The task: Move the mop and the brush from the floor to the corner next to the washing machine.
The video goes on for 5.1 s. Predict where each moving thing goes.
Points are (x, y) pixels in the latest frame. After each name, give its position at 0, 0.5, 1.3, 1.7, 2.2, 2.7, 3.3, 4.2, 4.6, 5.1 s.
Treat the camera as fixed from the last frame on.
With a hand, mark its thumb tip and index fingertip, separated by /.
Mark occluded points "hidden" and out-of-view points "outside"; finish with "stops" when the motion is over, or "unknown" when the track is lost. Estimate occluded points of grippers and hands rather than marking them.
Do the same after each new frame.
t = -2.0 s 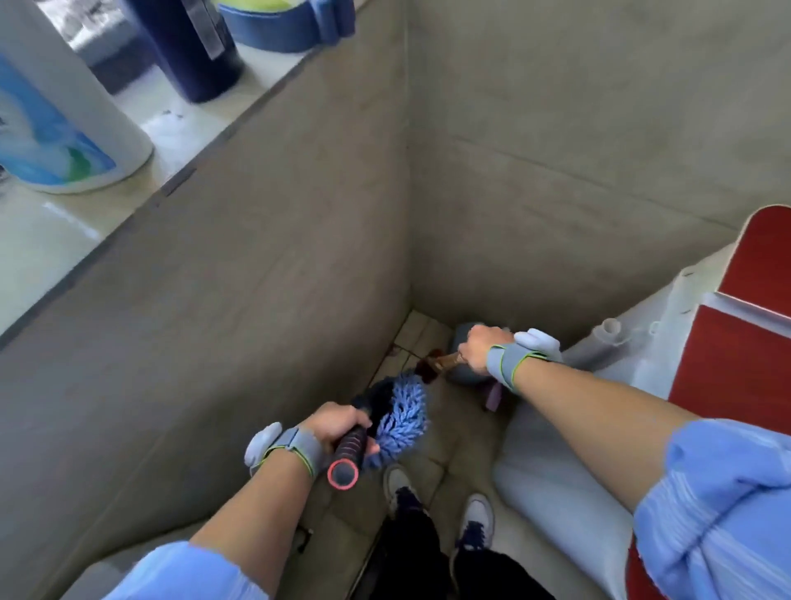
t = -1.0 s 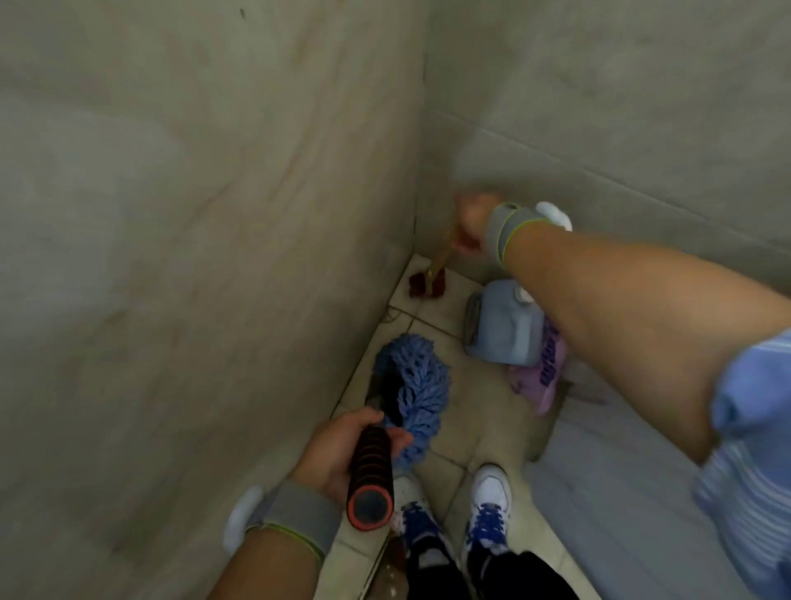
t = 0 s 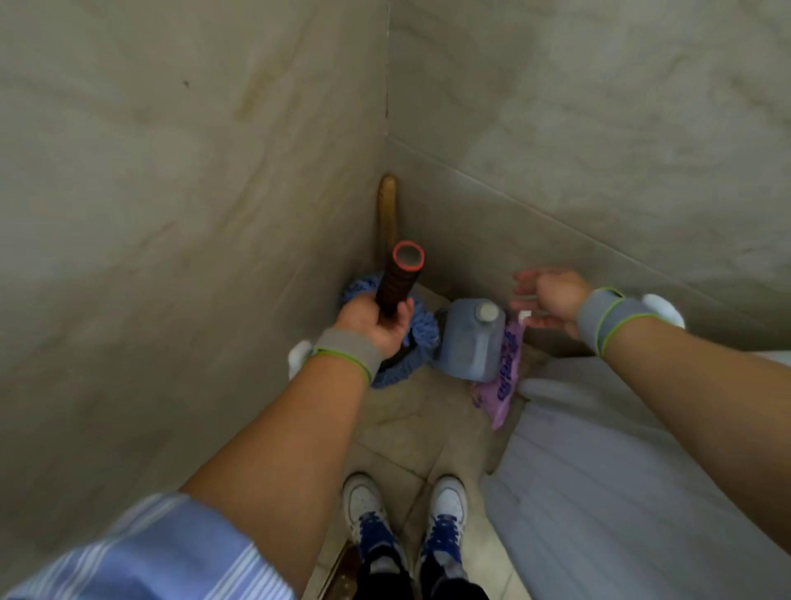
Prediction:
blue mop with black and red grip: (402, 336) (417, 310) stops
left hand: (383, 294)/(402, 297) (428, 248)/(440, 256) (274, 473)/(271, 465) outside unknown
right hand: (530, 284)/(512, 279) (540, 283)/(524, 278) (452, 393)/(455, 380) outside unknown

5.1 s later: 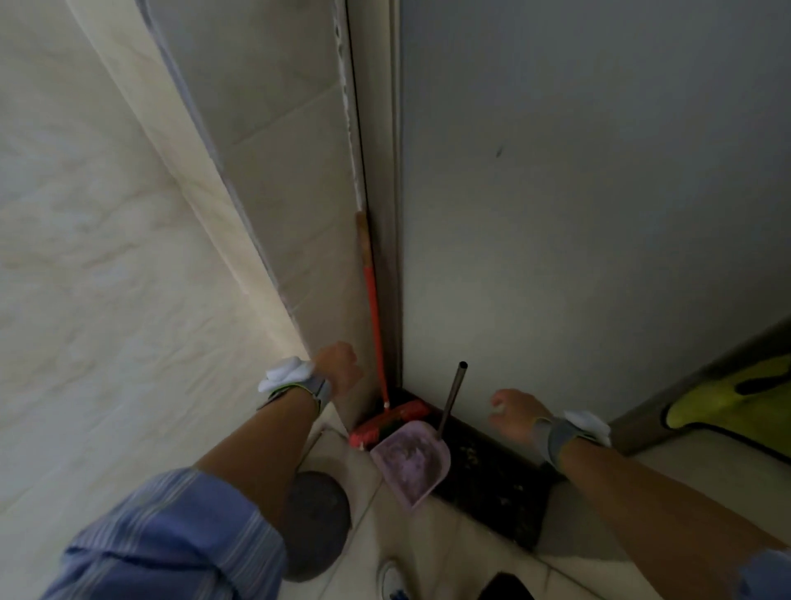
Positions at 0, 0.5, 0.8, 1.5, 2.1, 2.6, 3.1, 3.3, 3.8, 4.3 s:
red broom: (376, 328) (376, 328) (370, 340) (381, 345) (368, 349) (265, 504) outside hidden hidden hidden
purple long-handled dustpan: (413, 460) (413, 460) (415, 456) (431, 456) (460, 483) (449, 548) outside outside outside outside
left hand: (357, 368)/(349, 361) (368, 277)/(348, 263) (378, 269)/(371, 270) (385, 277)/(380, 286) (385, 290)/(368, 302) outside unknown
right hand: (487, 417)/(493, 405) (462, 371)/(463, 351) (451, 361)/(452, 360) (455, 370)/(455, 366) (499, 406)/(493, 391) outside/(481, 585) outside unknown

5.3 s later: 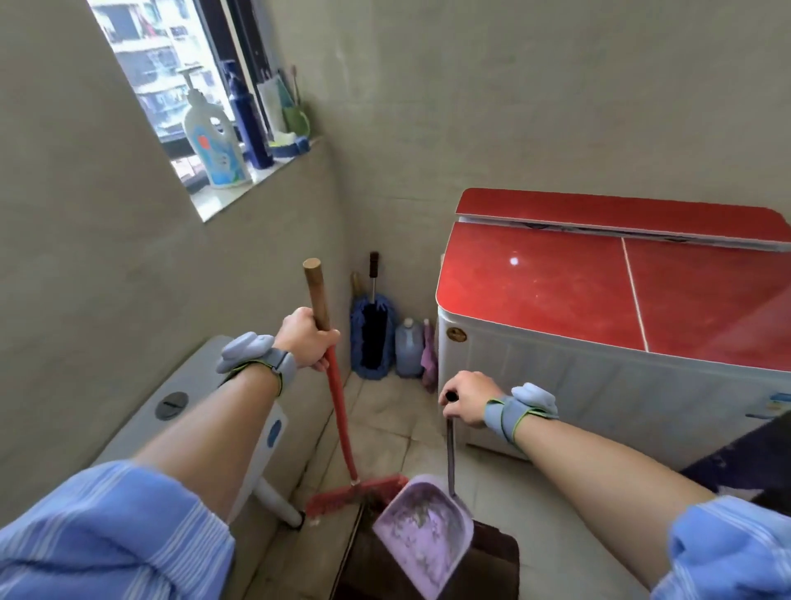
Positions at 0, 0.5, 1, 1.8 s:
red broom: (336, 390) (294, 341) (306, 297) (308, 299)
purple long-handled dustpan: (425, 529) (371, 425) (372, 346) (360, 310)
left hand: (331, 334)/(328, 343) (284, 299)/(283, 305) (300, 271)/(297, 279) (300, 292)/(301, 295)
right hand: (446, 411)/(439, 406) (397, 341)/(390, 337) (382, 291)/(376, 292) (350, 283)/(345, 289)

